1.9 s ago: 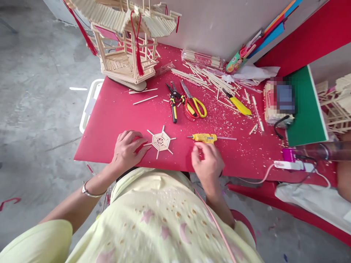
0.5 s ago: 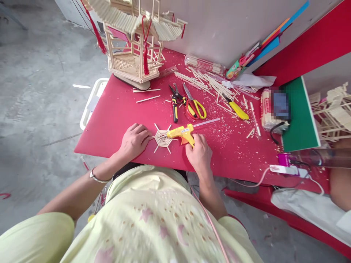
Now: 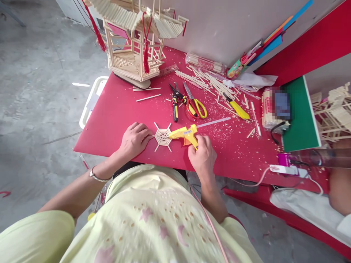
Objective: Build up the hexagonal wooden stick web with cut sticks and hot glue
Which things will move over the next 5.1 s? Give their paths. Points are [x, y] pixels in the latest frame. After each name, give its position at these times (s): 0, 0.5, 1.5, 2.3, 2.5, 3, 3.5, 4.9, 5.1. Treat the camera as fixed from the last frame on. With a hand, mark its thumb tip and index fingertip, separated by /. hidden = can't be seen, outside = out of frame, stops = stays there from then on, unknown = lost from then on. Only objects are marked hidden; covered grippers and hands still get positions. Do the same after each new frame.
hexagonal wooden stick web: [162, 137] [162, 137] [163, 137] [163, 136] [163, 137] [164, 137] [164, 129] [161, 125] [161, 125]
yellow hot glue gun: [185, 134] [185, 132] [189, 131] [190, 131] [185, 134] [200, 127] [224, 126] [217, 128] [218, 128]
left hand: [152, 135]/[152, 136] [152, 135]/[152, 136] [152, 135]/[152, 136] [152, 135]/[152, 136] [152, 135]/[152, 136] [152, 134]/[151, 135] [153, 121]/[153, 121] [167, 141]/[168, 142] [144, 129]/[143, 128]
right hand: [194, 146]/[194, 137] [195, 145]/[195, 135] [197, 144]/[197, 135] [197, 144]/[198, 135] [195, 146]/[194, 136] [206, 142]/[208, 132] [224, 137]/[227, 131] [220, 140]/[223, 134] [181, 139]/[179, 137]

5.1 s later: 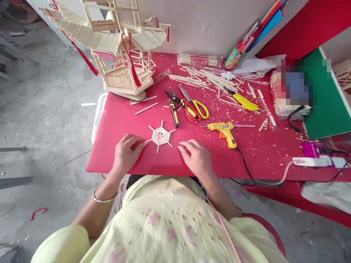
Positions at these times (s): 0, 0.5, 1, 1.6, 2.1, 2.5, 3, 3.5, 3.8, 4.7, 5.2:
hexagonal wooden stick web: [161, 136] [159, 135] [147, 129] [151, 123] [154, 127] [156, 130] [160, 135] [161, 136] [162, 138] stops
yellow hot glue gun: [222, 129] [222, 129] [222, 129] [200, 120] [185, 126] [220, 131] [226, 130] stops
black and yellow cutting pliers: [173, 102] [173, 102] [173, 102] [173, 102] [173, 102] [173, 102] [173, 102] [173, 102] [174, 101] [180, 92] [180, 92]
thin wooden stick: [146, 108] [146, 108] [146, 108] [146, 108] [146, 108] [146, 108] [146, 108] [146, 108] [146, 108] [147, 105] [154, 122]
left hand: [145, 142]/[144, 141] [145, 140]/[145, 143] [139, 137]/[138, 140] [141, 133]/[139, 135] [141, 136]/[139, 136] [142, 136]/[141, 138] [147, 139]/[147, 140] [147, 143]/[148, 144] [148, 146]/[149, 147] [143, 109]/[142, 110] [145, 124]/[149, 124]
right hand: [183, 146]/[181, 144] [169, 145]/[170, 146] [201, 138]/[202, 129] [210, 136]/[212, 125] [195, 139]/[195, 128] [225, 146]/[230, 137] [213, 142]/[211, 133] [175, 124]/[177, 121] [176, 119]/[176, 118] [175, 141]/[174, 140] [175, 140]/[176, 141]

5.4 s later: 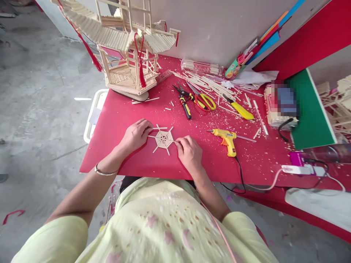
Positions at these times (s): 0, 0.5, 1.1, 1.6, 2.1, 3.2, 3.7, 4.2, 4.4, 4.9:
black and yellow cutting pliers: [184, 96] [184, 96] [184, 96] [184, 96] [184, 96] [184, 96] [183, 98] [194, 102] [171, 131] [164, 138]
thin wooden stick: [157, 129] [159, 131] [159, 131] [160, 132] [160, 131] [158, 121] [149, 116] [144, 113] [145, 112] [151, 117]
left hand: [150, 128]/[152, 129] [155, 130]/[156, 132] [156, 131]/[155, 132] [156, 131]/[155, 133] [156, 131]/[155, 132] [153, 124]/[150, 127] [145, 118]/[143, 124] [141, 115]/[140, 122] [141, 116]/[139, 122] [147, 123]/[145, 128]
right hand: [176, 143]/[177, 143] [176, 143]/[176, 144] [176, 143]/[176, 143] [176, 143]/[176, 144] [176, 143]/[176, 144] [193, 105]/[193, 102] [180, 105]/[193, 98] [212, 106]/[184, 109] [171, 157]/[164, 137] [169, 156]/[167, 131]

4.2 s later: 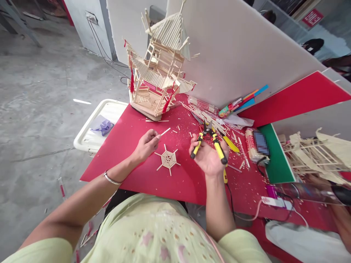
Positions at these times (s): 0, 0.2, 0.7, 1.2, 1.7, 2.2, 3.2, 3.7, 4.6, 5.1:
black and yellow cutting pliers: [209, 134] [188, 153] [176, 157] [182, 161] [187, 162] [193, 161] [192, 163] [191, 163] [194, 161] [191, 159]
thin wooden stick: [163, 133] [165, 132] [174, 139] [182, 143] [189, 145] [194, 143] [195, 147] [195, 148] [180, 146] [181, 142]
left hand: [163, 135]/[157, 139] [163, 135]/[157, 139] [172, 143]/[165, 146] [181, 150]/[171, 149] [185, 151]/[176, 150] [188, 149]/[177, 154] [190, 152]/[186, 157] [188, 153]/[184, 159] [184, 147]/[178, 151] [184, 144]/[176, 148]
right hand: [222, 140]/[198, 136] [185, 175]/[177, 156] [177, 175]/[178, 151] [182, 179]/[179, 156] [185, 178]/[184, 161] [191, 176]/[191, 158] [191, 179]/[188, 163] [190, 179]/[191, 158] [193, 175]/[191, 160] [191, 174]/[191, 156]

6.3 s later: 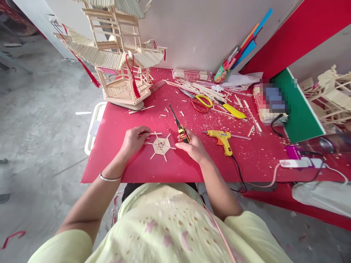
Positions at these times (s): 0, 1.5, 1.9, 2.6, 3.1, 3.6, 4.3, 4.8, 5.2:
black and yellow cutting pliers: [181, 131] [181, 130] [181, 130] [180, 131] [181, 131] [175, 140] [175, 142] [176, 146] [178, 147]
thin wooden stick: [155, 134] [160, 137] [160, 137] [160, 137] [161, 135] [163, 123] [168, 125] [170, 128] [173, 131]
left hand: [149, 134]/[150, 133] [155, 135]/[154, 137] [156, 134]/[155, 136] [156, 135]/[155, 136] [155, 134]/[154, 136] [160, 127]/[155, 130] [165, 131]/[162, 133] [164, 136]/[162, 142] [167, 140]/[161, 147]
right hand: [177, 143]/[179, 134] [178, 145]/[178, 134] [178, 145]/[177, 134] [178, 146]/[176, 133] [179, 146]/[178, 132] [179, 157]/[178, 135] [177, 156]/[176, 135] [180, 160]/[176, 140] [182, 161]/[179, 141]

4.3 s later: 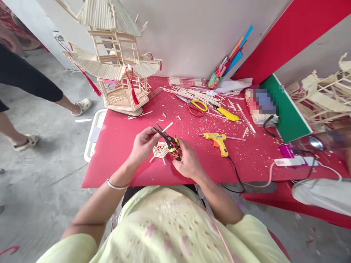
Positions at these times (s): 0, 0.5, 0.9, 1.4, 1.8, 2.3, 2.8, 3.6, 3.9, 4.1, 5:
black and yellow cutting pliers: [172, 144] [174, 147] [175, 149] [181, 151] [179, 153] [186, 141] [185, 141] [162, 112] stops
scissors with red and yellow handles: [194, 104] [194, 104] [194, 104] [194, 104] [194, 104] [194, 104] [194, 104] [193, 103] [176, 126] [164, 128] [166, 130]
thin wooden stick: [166, 129] [167, 132] [170, 134] [170, 133] [169, 135] [162, 126] [157, 119] stops
left hand: [163, 134]/[161, 136] [162, 139]/[161, 145] [164, 143]/[159, 149] [165, 138]/[160, 147] [165, 140]/[163, 147] [174, 127]/[173, 101] [161, 124]/[159, 119] [156, 120]/[156, 119] stops
right hand: [175, 158]/[174, 138] [179, 162]/[174, 142] [181, 163]/[177, 143] [184, 166]/[177, 151] [185, 180]/[174, 164] [194, 170]/[177, 154] [181, 152]/[179, 145] [192, 110]/[198, 100] [174, 134]/[181, 116] [162, 139]/[167, 121] [168, 135]/[167, 127]

